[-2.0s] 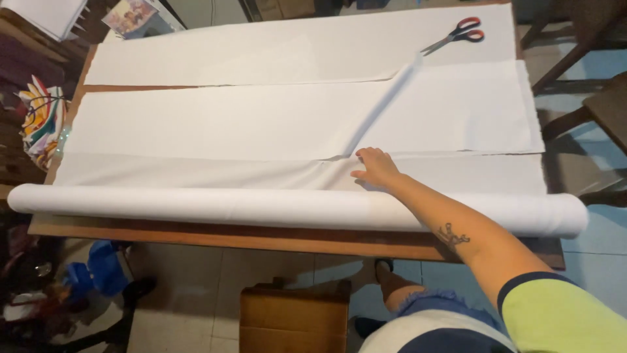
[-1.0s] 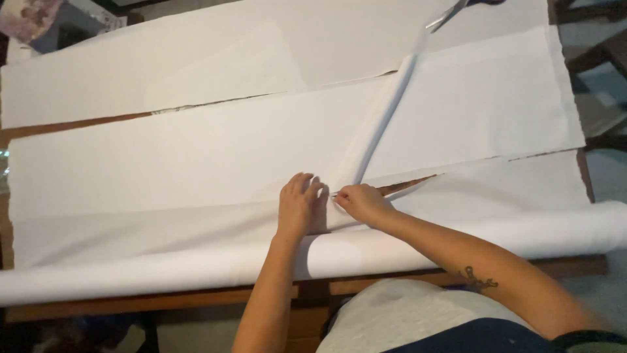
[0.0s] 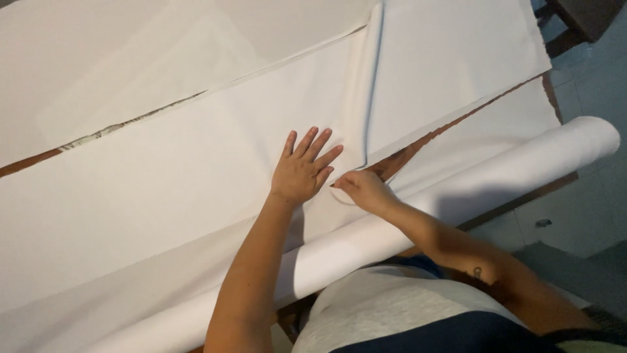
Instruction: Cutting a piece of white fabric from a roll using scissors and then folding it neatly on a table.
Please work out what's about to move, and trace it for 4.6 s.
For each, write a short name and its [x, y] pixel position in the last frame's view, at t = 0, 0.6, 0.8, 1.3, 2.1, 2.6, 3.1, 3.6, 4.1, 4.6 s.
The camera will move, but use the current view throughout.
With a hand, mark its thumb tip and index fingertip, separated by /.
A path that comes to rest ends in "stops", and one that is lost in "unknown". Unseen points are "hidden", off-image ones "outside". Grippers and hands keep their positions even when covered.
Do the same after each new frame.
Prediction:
white fabric unrolled from the roll: [289, 142] [285, 148] [283, 155] [280, 157] [278, 160] [268, 168] [265, 170] [263, 172] [260, 180] [261, 181]
left hand: [333, 168]/[341, 147] [335, 191]/[325, 151] [340, 205]/[317, 156] [341, 206]/[317, 156] [334, 191]/[325, 188] [324, 194]/[317, 194] [320, 196]/[315, 195] [302, 209]/[290, 205] [299, 208]/[296, 208] [288, 210]/[287, 212]
right hand: [337, 183]/[337, 186] [330, 181]/[333, 185] [332, 178]/[333, 182] [333, 175]/[335, 180] [330, 186]/[334, 187] [324, 189]/[326, 191] [324, 187]/[327, 189] [323, 193]/[327, 196] [315, 201]/[324, 201] [318, 202]/[333, 203]

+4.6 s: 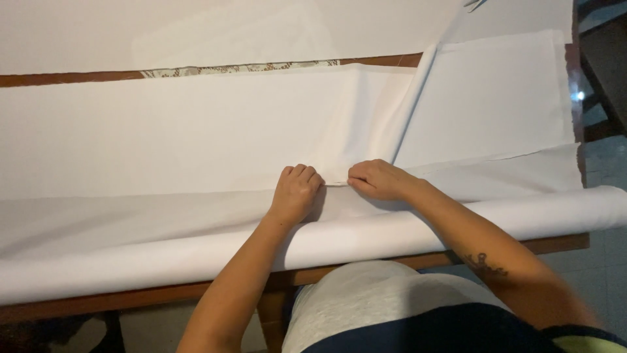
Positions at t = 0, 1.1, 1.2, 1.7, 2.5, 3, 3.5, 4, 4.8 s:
white fabric unrolled from the roll: [304, 149] [301, 150] [301, 150] [299, 152] [304, 157] [300, 156] [303, 152] [298, 154] [286, 163]
left hand: [318, 183]/[316, 185] [309, 194]/[308, 188] [318, 191]/[319, 186] [337, 196]/[336, 184] [301, 198]/[299, 193] [287, 195]/[285, 195] [332, 193]/[328, 193] [338, 196]/[333, 196] [257, 207]/[258, 199]
right hand: [349, 182]/[361, 188] [355, 184]/[369, 187] [354, 185]/[367, 188] [354, 186]/[367, 188] [362, 184]/[378, 189] [363, 183]/[379, 186] [366, 184]/[383, 187] [339, 184]/[348, 185] [355, 194]/[370, 194]

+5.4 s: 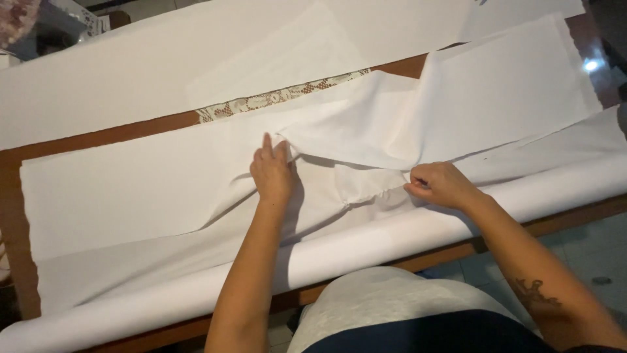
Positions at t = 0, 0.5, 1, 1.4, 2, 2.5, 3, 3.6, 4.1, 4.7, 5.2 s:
white fabric unrolled from the roll: [328, 162] [332, 170] [334, 166] [336, 165] [338, 171] [335, 171] [335, 167] [342, 170] [330, 174] [324, 176] [331, 170]
left hand: [289, 163]/[282, 145] [331, 208]/[327, 209] [376, 212]/[370, 195] [384, 212]/[379, 201] [314, 225]/[310, 218] [296, 220]/[295, 221] [378, 213]/[373, 202] [401, 196]/[395, 196] [269, 235]/[271, 231] [261, 230]/[258, 230] [366, 211]/[360, 193]
right hand: [409, 186]/[425, 187] [410, 185]/[428, 187] [411, 191]/[427, 190] [423, 187]/[439, 187] [424, 185]/[440, 185] [424, 183]/[436, 182] [430, 182]/[445, 183] [437, 183]/[451, 184] [431, 179]/[446, 182] [431, 176]/[445, 180] [433, 171]/[447, 175]

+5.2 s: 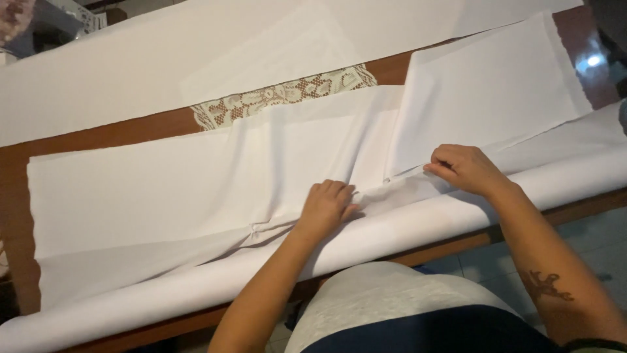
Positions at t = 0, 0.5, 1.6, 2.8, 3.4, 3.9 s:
white fabric unrolled from the roll: [323, 165] [327, 168] [320, 175] [320, 173] [312, 177] [319, 170]
left hand: [358, 206]/[353, 188] [390, 208]/[384, 189] [308, 222]/[300, 221] [316, 210]/[311, 210] [258, 233]/[260, 232] [338, 221]/[336, 213]
right hand: [425, 165]/[440, 169] [430, 172]/[446, 175] [434, 164]/[448, 167] [439, 166]/[451, 169] [442, 162]/[454, 167] [442, 164]/[455, 166]

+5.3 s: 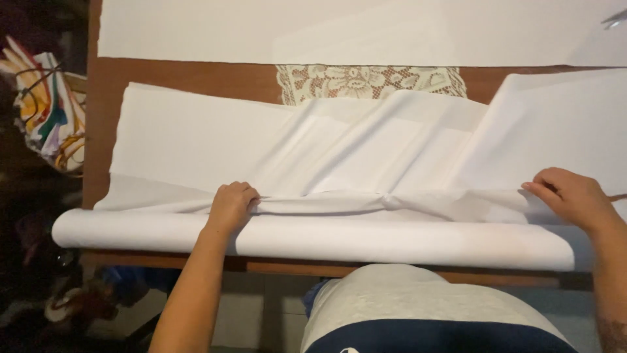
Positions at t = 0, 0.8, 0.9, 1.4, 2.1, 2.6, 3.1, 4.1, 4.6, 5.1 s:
white fabric unrolled from the roll: [372, 167] [393, 167] [393, 165] [392, 168] [389, 169] [388, 168] [382, 168] [371, 164] [367, 166] [364, 164]
left hand: [256, 199]/[256, 201] [384, 211]/[378, 193] [400, 212]/[395, 202] [454, 207]/[446, 204] [444, 208]/[435, 208] [393, 209]/[391, 205] [347, 208]/[342, 203] [263, 203]/[262, 203] [238, 207]/[243, 205] [236, 207]/[238, 212]
right hand: [528, 186]/[537, 194] [530, 185]/[542, 191] [529, 181]/[544, 190] [533, 187]/[548, 196] [459, 210]/[468, 207] [466, 204]/[479, 201] [464, 199]/[478, 197] [473, 194]/[488, 198] stops

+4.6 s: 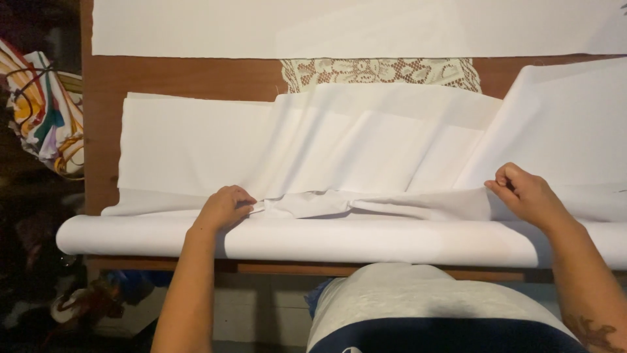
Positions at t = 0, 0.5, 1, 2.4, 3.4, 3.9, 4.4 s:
white fabric unrolled from the roll: [382, 162] [379, 160] [376, 159] [385, 163] [406, 163] [393, 161] [367, 162]
left hand: [250, 207]/[254, 205] [248, 207]/[250, 212] [224, 196]/[225, 206] [378, 207]/[370, 187] [460, 208]/[454, 206] [352, 198]/[348, 195] [165, 202]/[147, 187]
right hand: [492, 186]/[508, 189] [492, 185]/[509, 187] [498, 182]/[514, 185] [497, 185]/[511, 186] [493, 190]/[505, 186] [465, 204]/[473, 204] [476, 199]/[475, 198]

